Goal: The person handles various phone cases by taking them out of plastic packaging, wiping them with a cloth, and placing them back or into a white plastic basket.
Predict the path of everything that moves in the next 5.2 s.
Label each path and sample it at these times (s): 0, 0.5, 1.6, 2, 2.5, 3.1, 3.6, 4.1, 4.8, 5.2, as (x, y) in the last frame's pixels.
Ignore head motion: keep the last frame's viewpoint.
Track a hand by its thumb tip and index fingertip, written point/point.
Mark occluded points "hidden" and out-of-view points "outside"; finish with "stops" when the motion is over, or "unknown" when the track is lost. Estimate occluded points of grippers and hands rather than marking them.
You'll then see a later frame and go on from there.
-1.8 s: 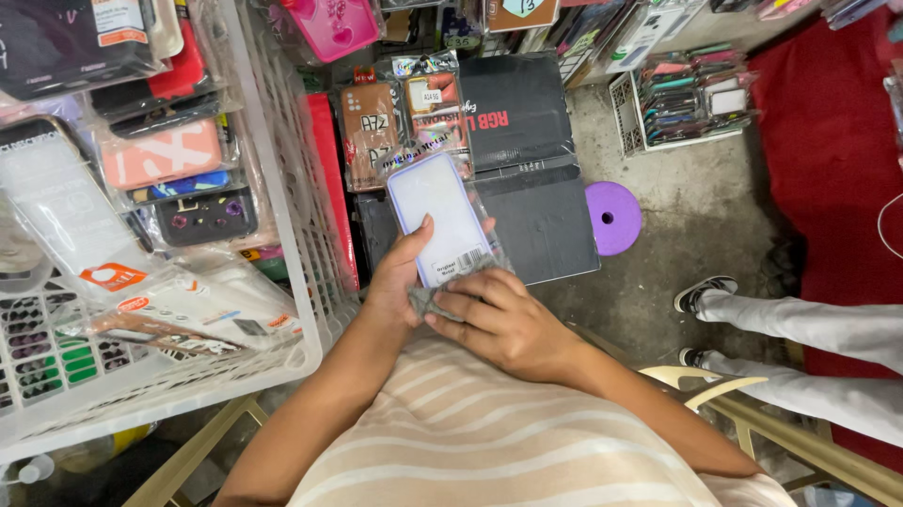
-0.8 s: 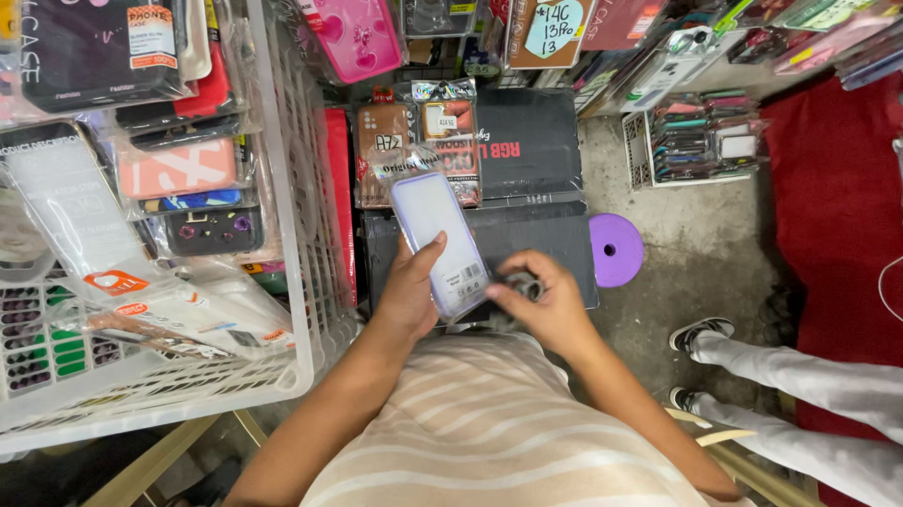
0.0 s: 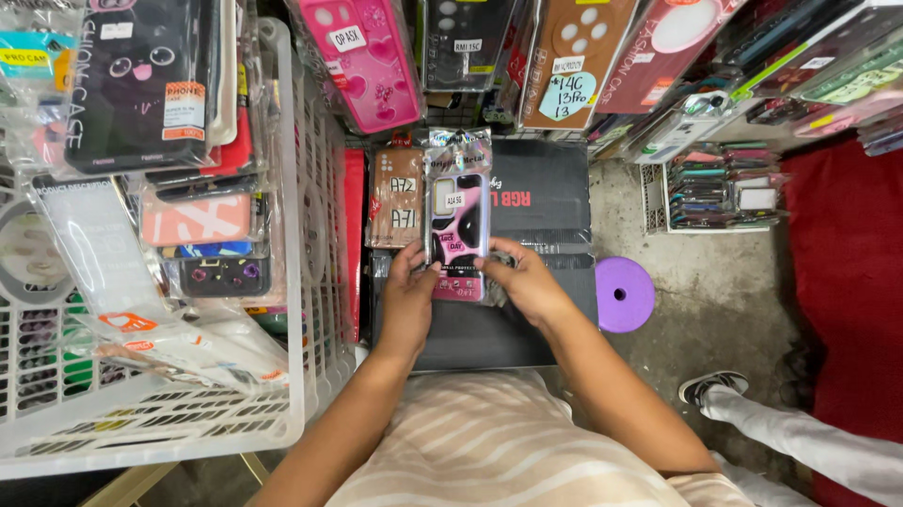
pink and black patterned case with lavender rim in plastic sleeve: (459, 228) (459, 187) (471, 182) (468, 182) (462, 170) stops
grey wiping cloth: (498, 276) (495, 220) (509, 209) (509, 210) (520, 210) (170, 186) hidden hidden (393, 338) (287, 416)
black cat-face case in plastic sleeve: (138, 77) (138, 77) (138, 77) (138, 77) (138, 77) (138, 77) (180, 20) (217, 135) (340, 293) (361, 306)
left hand: (438, 268)/(425, 241) (442, 233)/(426, 204) (456, 232)/(441, 201) (462, 236)/(437, 198) (474, 321)/(474, 261) outside outside/(4, 152) outside (182, 315)/(173, 225) (350, 380)/(351, 303)
right hand: (477, 264)/(469, 245) (481, 214)/(479, 201) (496, 209)/(499, 195) (494, 208)/(498, 195) (504, 201)/(503, 197) (143, 178)/(76, 73) (80, 138)/outside (93, 258)/outside (405, 313)/(365, 262) (255, 372)/(222, 318)

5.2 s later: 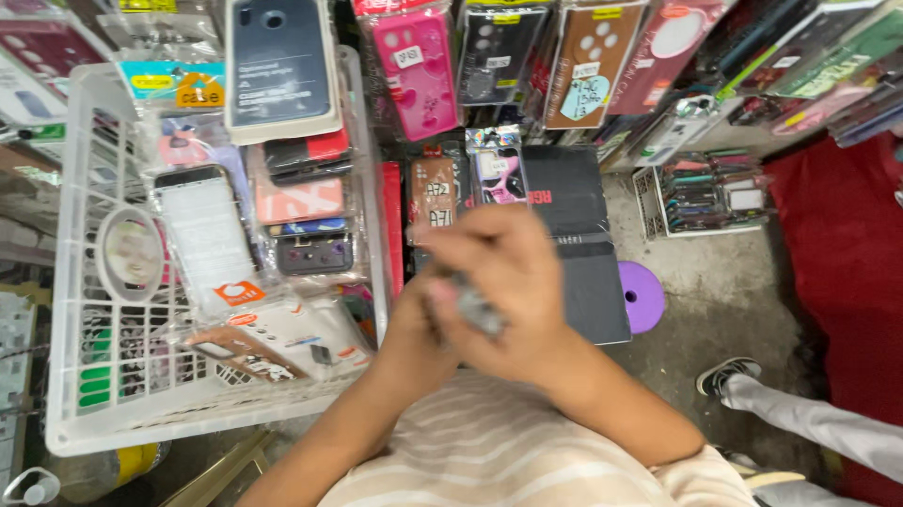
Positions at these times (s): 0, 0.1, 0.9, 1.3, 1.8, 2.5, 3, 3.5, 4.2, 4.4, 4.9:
grey wiping cloth: (476, 307) (455, 314) (565, 238) (588, 226) (617, 181) (497, 285) (514, 347) (563, 337) (597, 298) (599, 273) (491, 324)
black cat-face case in plastic sleeve: (435, 289) (444, 291) (502, 307) (517, 300) (519, 295) (512, 311) (500, 281) (498, 276) (516, 291) (513, 298) (510, 297)
left hand: (478, 313)/(482, 246) (493, 319)/(500, 260) (517, 331)/(531, 271) (532, 332)/(516, 252) (534, 322)/(524, 274) (503, 333)/(511, 264) (467, 280)/(507, 276) (458, 276)/(491, 261) (505, 289)/(493, 260) (518, 301)/(503, 258) (522, 325)/(528, 301)
right hand: (441, 283)/(435, 233) (414, 299)/(400, 255) (542, 206)/(529, 183) (559, 188)/(554, 175) (608, 175)/(602, 164) (528, 302)/(496, 278) (535, 390)/(512, 358) (542, 338)/(539, 314) (624, 279)/(594, 270) (622, 265)/(615, 242) (498, 307)/(475, 292)

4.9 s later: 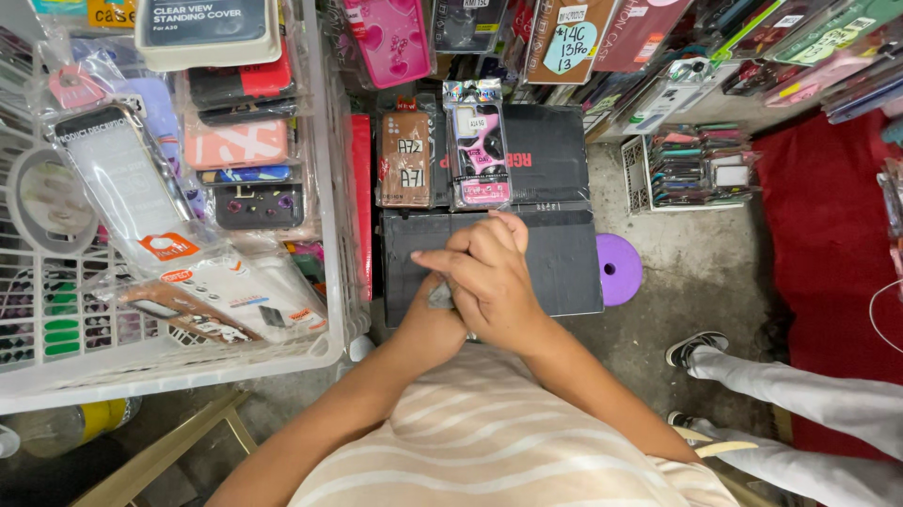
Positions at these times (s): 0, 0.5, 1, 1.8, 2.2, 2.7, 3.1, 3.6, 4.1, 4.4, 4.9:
grey wiping cloth: (442, 294) (482, 268) (519, 260) (495, 182) (467, 205) (458, 272) (469, 276) (548, 267) (547, 273) (515, 281) (474, 186)
black cat-face case in plastic sleeve: (476, 266) (471, 265) (480, 268) (473, 262) (458, 265) (458, 250) (454, 236) (471, 245) (453, 240) (447, 239) (426, 162)
left hand: (483, 296)/(490, 271) (481, 284)/(487, 236) (471, 254)/(459, 211) (445, 235)/(498, 249) (430, 236)/(477, 239) (416, 231)/(475, 231) (403, 224)/(453, 212) (458, 242)/(465, 224) (453, 242)/(448, 223) (448, 241)/(432, 220) (408, 204)/(398, 191)
right hand: (450, 276)/(424, 259) (501, 220)/(475, 194) (505, 219)/(493, 207) (517, 193)/(505, 147) (468, 254)/(440, 226) (469, 331)/(440, 306) (471, 315)/(460, 285) (546, 252)/(549, 233) (532, 255)/(535, 251) (498, 268)/(491, 258) (458, 187)/(465, 167)

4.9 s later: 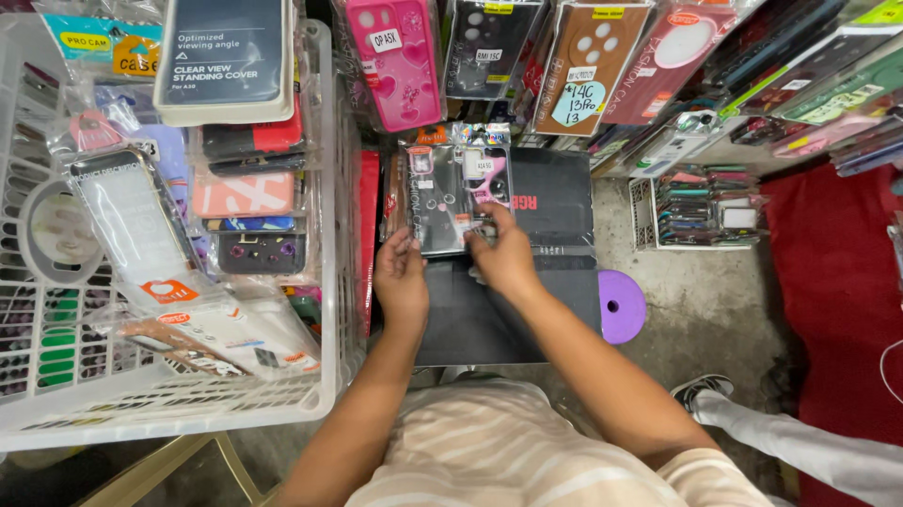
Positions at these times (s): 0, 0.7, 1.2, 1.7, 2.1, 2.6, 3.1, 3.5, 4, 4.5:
grey wiping cloth: (484, 232) hidden hidden hidden (419, 208) (274, 128) (212, 36) (218, 57) (245, 100) (358, 278)
black cat-face case in plastic sleeve: (437, 200) (412, 190) (408, 189) (410, 187) (393, 187) stops
blue cover in white retail box: (226, 51) (226, 51) (226, 51) (226, 51) (226, 51) (226, 51) outside outside (215, 30) (278, 181)
left hand: (416, 244)/(408, 229) (395, 229)/(378, 207) (408, 241)/(382, 219) (442, 261)/(396, 228) (399, 355)/(432, 291) outside/(33, 79) outside/(86, 29) outside/(88, 35) outside/(81, 56) outside/(69, 143)
right hand: (467, 232)/(476, 212) (432, 225)/(429, 207) (431, 236)/(432, 210) (431, 237)/(431, 209) (407, 208)/(409, 189) (233, 126)/(238, 60) (147, 15)/outside (158, 51)/(189, 13) (186, 81)/(207, 47) (340, 244)/(330, 190)

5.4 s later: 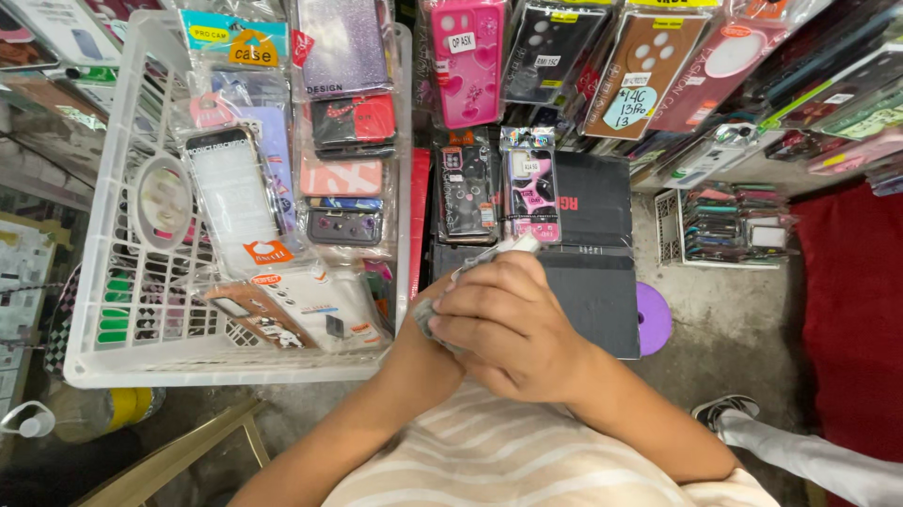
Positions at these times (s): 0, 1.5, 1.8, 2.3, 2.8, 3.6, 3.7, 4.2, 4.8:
grey wiping cloth: (432, 320) (576, 290) (584, 286) (580, 245) (528, 356) (647, 338) (644, 334) (648, 305) (646, 253)
blue cover in white retail box: (494, 255) (509, 292) (521, 270) (552, 306) (529, 278) (527, 296) (536, 294) (591, 233) (610, 196)
left hand: (484, 328)/(492, 288) (472, 256)/(489, 230) (497, 264)/(517, 237) (510, 277)/(564, 277) (477, 274)/(522, 277) (531, 306)/(525, 273) (545, 301)/(537, 270) (578, 269)/(560, 245) (596, 249)/(593, 241)
right hand: (458, 348)/(443, 326) (572, 291)/(567, 279) (582, 283)/(586, 272) (601, 264)/(614, 214) (559, 378)/(518, 358) (643, 356)/(627, 325) (622, 332)/(622, 295) (633, 279)/(627, 250) (642, 229)/(641, 208)

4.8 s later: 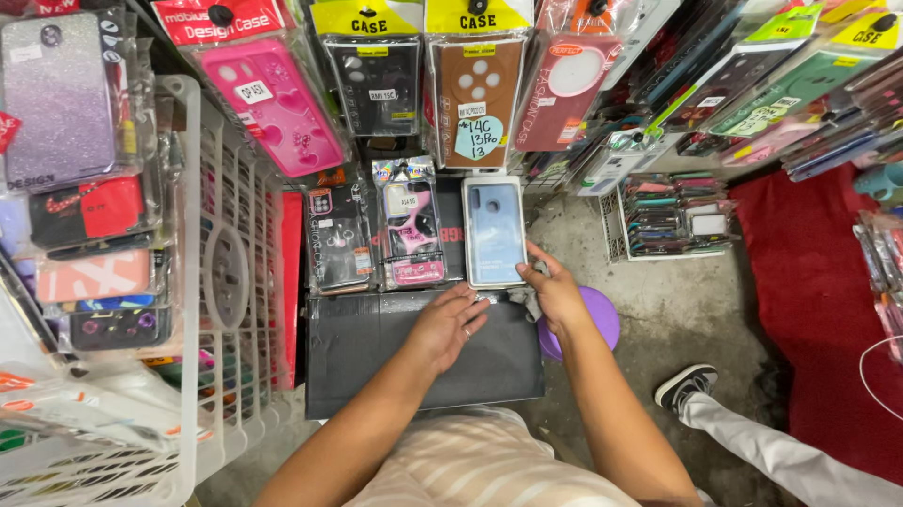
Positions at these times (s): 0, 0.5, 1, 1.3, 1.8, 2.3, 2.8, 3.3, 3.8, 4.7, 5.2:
grey wiping cloth: (528, 293) (517, 278) (508, 275) (500, 265) (256, 314) outside outside outside outside outside outside
blue cover in white retail box: (494, 231) (481, 228) (476, 232) stops
clear case in white and orange packet: (99, 408) (99, 408) (99, 408) (99, 408) (99, 408) (86, 411) (83, 398) (92, 392) (89, 396) (84, 404) (97, 348)
left hand: (470, 296)/(474, 284) (461, 290)/(462, 281) (451, 297)/(465, 290) (422, 340)/(460, 321) outside outside outside outside outside outside outside
right hand: (520, 268)/(521, 244) (504, 261)/(513, 248) (500, 264)/(510, 247) (492, 255)/(503, 235) (238, 272)/(221, 262) outside outside outside outside outside outside

